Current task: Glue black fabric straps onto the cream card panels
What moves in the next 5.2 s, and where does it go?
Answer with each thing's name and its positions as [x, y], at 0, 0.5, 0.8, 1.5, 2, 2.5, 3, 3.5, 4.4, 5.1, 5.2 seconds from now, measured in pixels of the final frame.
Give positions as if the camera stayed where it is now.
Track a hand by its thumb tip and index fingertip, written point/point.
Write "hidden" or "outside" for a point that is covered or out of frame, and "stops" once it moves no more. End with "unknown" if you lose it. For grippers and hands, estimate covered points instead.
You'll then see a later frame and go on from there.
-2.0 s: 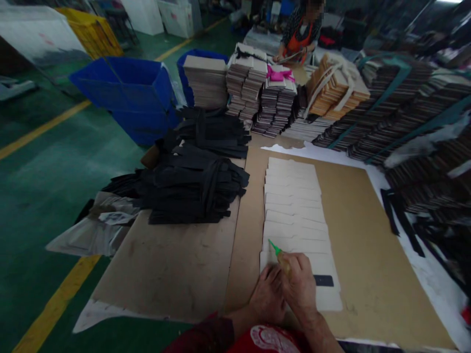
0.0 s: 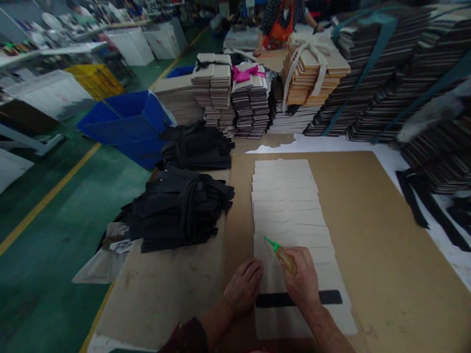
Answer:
glue bottle with green nozzle: [284, 257] [273, 257] [285, 257] [301, 259] [318, 259] [343, 262] [333, 261] [337, 262] [344, 263] [319, 262] [322, 263]
right hand: [285, 259]/[283, 253] [279, 262]/[273, 254] [290, 264]/[283, 254] [307, 265]/[301, 256] [323, 265]/[318, 257] [341, 265]/[339, 258] [333, 266]/[331, 258] [341, 269]/[337, 259] [354, 276]/[344, 260] [332, 277]/[317, 258] [331, 275]/[320, 259]

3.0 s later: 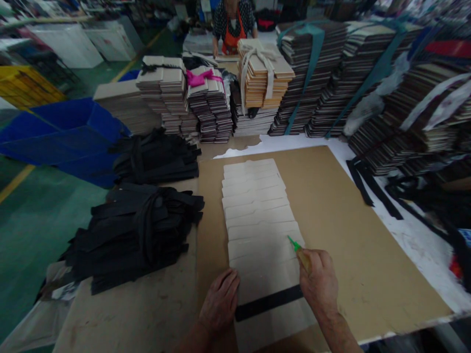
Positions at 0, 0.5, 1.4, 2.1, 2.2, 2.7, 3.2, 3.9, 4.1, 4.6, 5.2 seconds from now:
glue bottle with green nozzle: [302, 256] [306, 256] [312, 256] [291, 260] [293, 260] [311, 244] [298, 245] [280, 246] [279, 245] [257, 248] [248, 247]
left hand: [233, 293]/[241, 279] [233, 292]/[241, 279] [234, 292]/[241, 279] [233, 293]/[241, 280] [233, 292]/[241, 280] [233, 292]/[241, 279] [234, 292]/[241, 279] [234, 295]/[241, 280] [234, 295]/[241, 280] [237, 297]/[242, 281] [226, 270]/[232, 265]
right hand: [303, 261]/[300, 254] [310, 262]/[305, 253] [321, 266]/[311, 253] [304, 272]/[288, 257] [302, 270]/[291, 257] [314, 250]/[311, 241] [308, 254]/[298, 243] [292, 254]/[280, 244] [286, 254]/[274, 242] [268, 253]/[256, 243] [258, 254]/[246, 244]

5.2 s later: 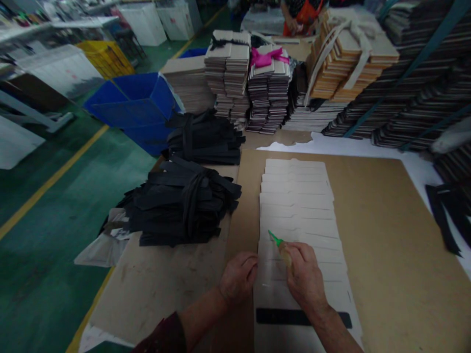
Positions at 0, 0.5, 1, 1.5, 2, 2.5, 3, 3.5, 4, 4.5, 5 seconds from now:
glue bottle with green nozzle: [284, 252] [289, 249] [285, 239] [292, 239] [289, 239] [310, 241] [302, 240] [324, 240] [336, 242] [325, 241] [342, 243]
left hand: [256, 266]/[262, 263] [257, 244]/[264, 235] [258, 245]/[265, 233] [256, 244]/[265, 234] [255, 244]/[264, 233] stops
right hand: [294, 263]/[283, 248] [295, 256]/[286, 243] [292, 249]/[283, 234] [299, 250]/[289, 235] [300, 251]/[289, 235] [316, 252]/[305, 237] [314, 251]/[303, 238] [331, 252]/[320, 238] [342, 255]/[333, 240] [337, 254]/[326, 238] [352, 254]/[343, 241]

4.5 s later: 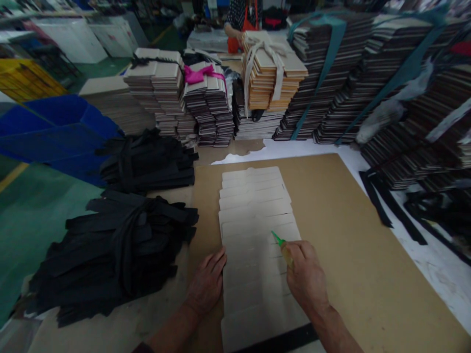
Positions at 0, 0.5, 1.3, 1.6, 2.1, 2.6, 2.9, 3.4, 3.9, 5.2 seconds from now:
glue bottle with green nozzle: [286, 252] [302, 249] [308, 234] [302, 234] [294, 235] [292, 235] [283, 237] [267, 239] [250, 241] [238, 228]
left hand: [216, 273]/[227, 257] [216, 272]/[228, 257] [217, 273]/[228, 257] [217, 273]/[229, 257] [218, 273]/[229, 258] [219, 273]/[229, 258] [219, 274]/[229, 258] [221, 275]/[230, 258] [224, 275]/[230, 260] [214, 240]/[222, 231]
right hand: [299, 263]/[286, 249] [312, 259]/[302, 246] [308, 238]/[308, 232] [307, 240]/[301, 233] [302, 243]/[295, 234] [299, 241]/[292, 235] [292, 243]/[284, 235] [274, 244]/[265, 239] [257, 247]/[248, 240] [242, 231]/[236, 224]

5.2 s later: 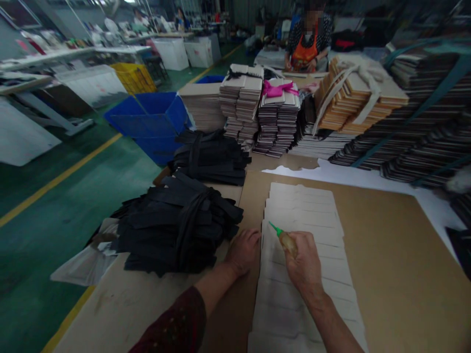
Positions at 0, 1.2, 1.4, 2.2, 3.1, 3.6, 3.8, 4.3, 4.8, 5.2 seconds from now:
glue bottle with green nozzle: [286, 241] [293, 242] [295, 243] [313, 244] [320, 247] [321, 246] [337, 248] [324, 246] [346, 250] [348, 251]
right hand: [290, 247]/[285, 237] [300, 250]/[292, 241] [303, 252]/[294, 242] [318, 253]/[309, 243] [331, 258]/[321, 245] [332, 258]/[322, 245] [344, 261]/[335, 247] [338, 259]/[327, 245] [355, 263]/[346, 248] [353, 263]/[345, 250]

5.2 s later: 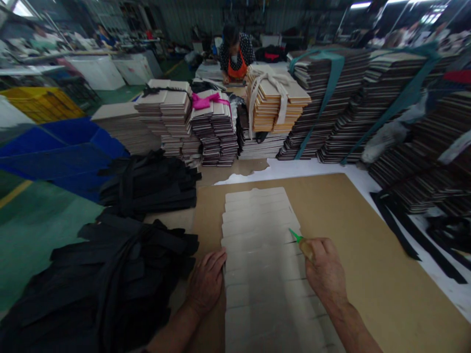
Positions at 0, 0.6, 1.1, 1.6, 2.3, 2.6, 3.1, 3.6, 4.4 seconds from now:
glue bottle with green nozzle: [305, 247] [302, 227] [289, 229] [286, 227] [268, 233] [253, 238] [245, 241] [240, 244] [277, 232]
left hand: [216, 270]/[227, 255] [215, 272]/[228, 256] [216, 272]/[228, 256] [217, 273]/[229, 256] [218, 275]/[230, 257] [219, 274]/[230, 257] [220, 274]/[230, 257] [219, 274]/[230, 258] [220, 248]/[228, 238]
right hand: [311, 258]/[302, 246] [305, 231]/[302, 225] [298, 234]/[291, 227] [290, 234]/[283, 228] [271, 237]/[265, 233] [259, 243]/[250, 238] [252, 246]/[242, 240] [251, 249]/[240, 244] [283, 237]/[276, 232]

